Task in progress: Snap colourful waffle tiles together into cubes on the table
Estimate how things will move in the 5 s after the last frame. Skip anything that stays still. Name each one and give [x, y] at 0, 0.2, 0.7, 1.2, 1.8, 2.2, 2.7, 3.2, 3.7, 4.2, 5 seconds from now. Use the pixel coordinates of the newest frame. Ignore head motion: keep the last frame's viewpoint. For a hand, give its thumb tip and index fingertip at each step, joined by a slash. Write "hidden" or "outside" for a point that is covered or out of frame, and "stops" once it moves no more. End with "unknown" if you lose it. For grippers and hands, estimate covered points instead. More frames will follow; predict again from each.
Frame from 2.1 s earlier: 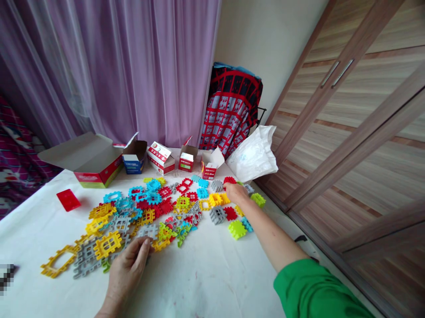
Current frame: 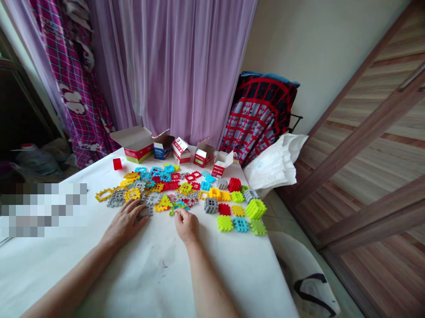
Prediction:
grey square frame tile: [147, 212] [147, 212] [147, 212] [148, 214] [146, 216] [160, 219] [163, 213] [162, 215] [161, 216] [162, 215] [164, 214]
left hand: [148, 216]/[146, 206] [149, 217]/[147, 206] [150, 217]/[148, 206] [148, 222]/[149, 209] [146, 226]/[145, 213] [154, 225]/[161, 212] [152, 221]/[157, 214] [154, 218]/[156, 215] [156, 215]/[156, 217] [155, 214]/[157, 217] [155, 218]/[160, 219]
right hand: [178, 214]/[173, 212] [178, 214]/[173, 212] [179, 215]/[173, 213] [179, 217]/[174, 216] [179, 217]/[175, 216] [181, 217]/[176, 215] [169, 223]/[172, 212] [165, 225]/[169, 214] [164, 228]/[170, 214] [164, 226]/[171, 214] [174, 221]/[174, 210]

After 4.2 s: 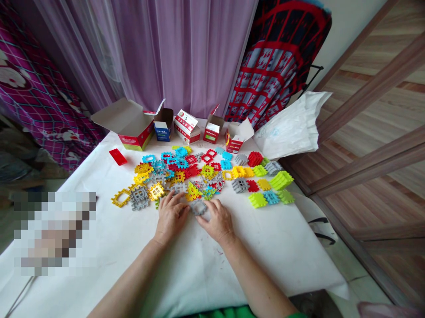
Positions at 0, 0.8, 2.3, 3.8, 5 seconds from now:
grey square frame tile: [198, 208] [201, 206] [203, 204] [245, 190] [277, 161]
right hand: [199, 215]/[202, 202] [208, 208]/[205, 198] [202, 208]/[207, 200] [241, 188]/[244, 184] [276, 163]/[279, 160]

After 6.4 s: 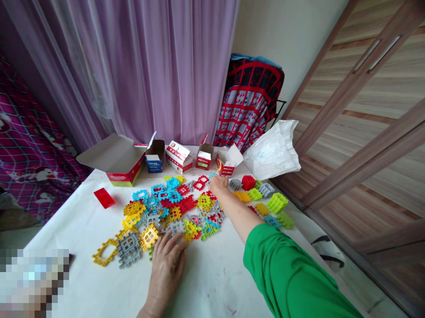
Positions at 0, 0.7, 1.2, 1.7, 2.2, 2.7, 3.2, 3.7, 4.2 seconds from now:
left hand: [181, 251]/[187, 245] [182, 250]/[188, 245] [182, 252]/[188, 247] [180, 261]/[186, 255] [184, 256]/[190, 250] [181, 259]/[186, 244] [181, 259]/[182, 241] [176, 261]/[183, 252] [175, 257]/[165, 239]
right hand: [208, 186]/[209, 184] [208, 180]/[213, 180] [213, 218]/[209, 221] [215, 224]/[211, 226] [208, 229]/[202, 230] [228, 236]/[221, 237] [215, 238]/[212, 225] [213, 236]/[208, 229] [213, 236]/[207, 233]

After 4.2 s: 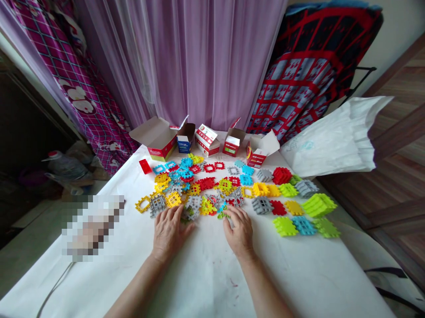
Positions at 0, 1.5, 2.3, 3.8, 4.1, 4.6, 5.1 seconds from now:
grey square frame tile: hidden [213, 224] [211, 222] [233, 168] [233, 169] [232, 169] [229, 168]
left hand: [191, 223]/[185, 207] [208, 226]/[207, 220] [204, 221]/[203, 224] [196, 215]/[199, 217] stops
right hand: [227, 216]/[222, 212] [220, 219]/[216, 211] [213, 230]/[213, 210] [237, 175]/[231, 164] [236, 177]/[231, 166] [235, 176]/[230, 166] [232, 177]/[227, 166]

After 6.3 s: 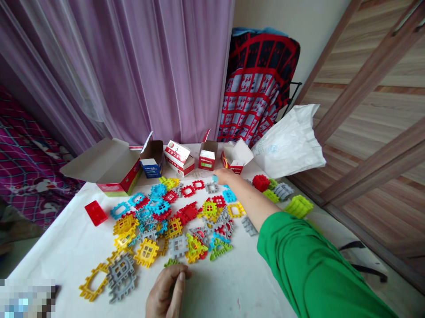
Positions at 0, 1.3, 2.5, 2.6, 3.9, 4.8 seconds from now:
left hand: [184, 278]/[187, 275] [185, 277]/[188, 273] [185, 277]/[189, 276] [185, 277]/[190, 276] [187, 277]/[189, 273] [178, 273]/[177, 265]
right hand: [218, 182]/[211, 176] [232, 189]/[223, 181] [235, 205]/[222, 190] [234, 205]/[221, 190] [236, 202]/[233, 206] [203, 271]/[196, 273]

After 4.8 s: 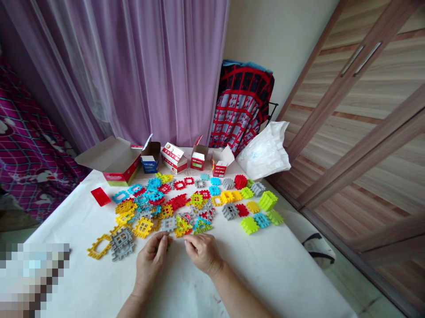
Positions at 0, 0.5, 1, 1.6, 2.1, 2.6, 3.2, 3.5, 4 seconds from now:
grey waffle tile: [122, 243] [122, 243] [122, 243] [122, 243] [122, 243] [128, 248] [144, 230] [151, 222] [168, 220]
yellow frame tile: [100, 246] [100, 246] [100, 246] [100, 246] [100, 246] [98, 249] [129, 224] stops
left hand: [168, 238]/[167, 237] [170, 239]/[171, 237] [172, 240]/[173, 238] [158, 232]/[160, 234] [161, 234]/[164, 235] [134, 245]/[135, 234] [158, 228]/[156, 214] [157, 224]/[160, 216] [162, 220]/[164, 223]
right hand: [187, 241]/[182, 244] [186, 241]/[181, 244] [186, 242]/[179, 245] [192, 230]/[188, 231] stops

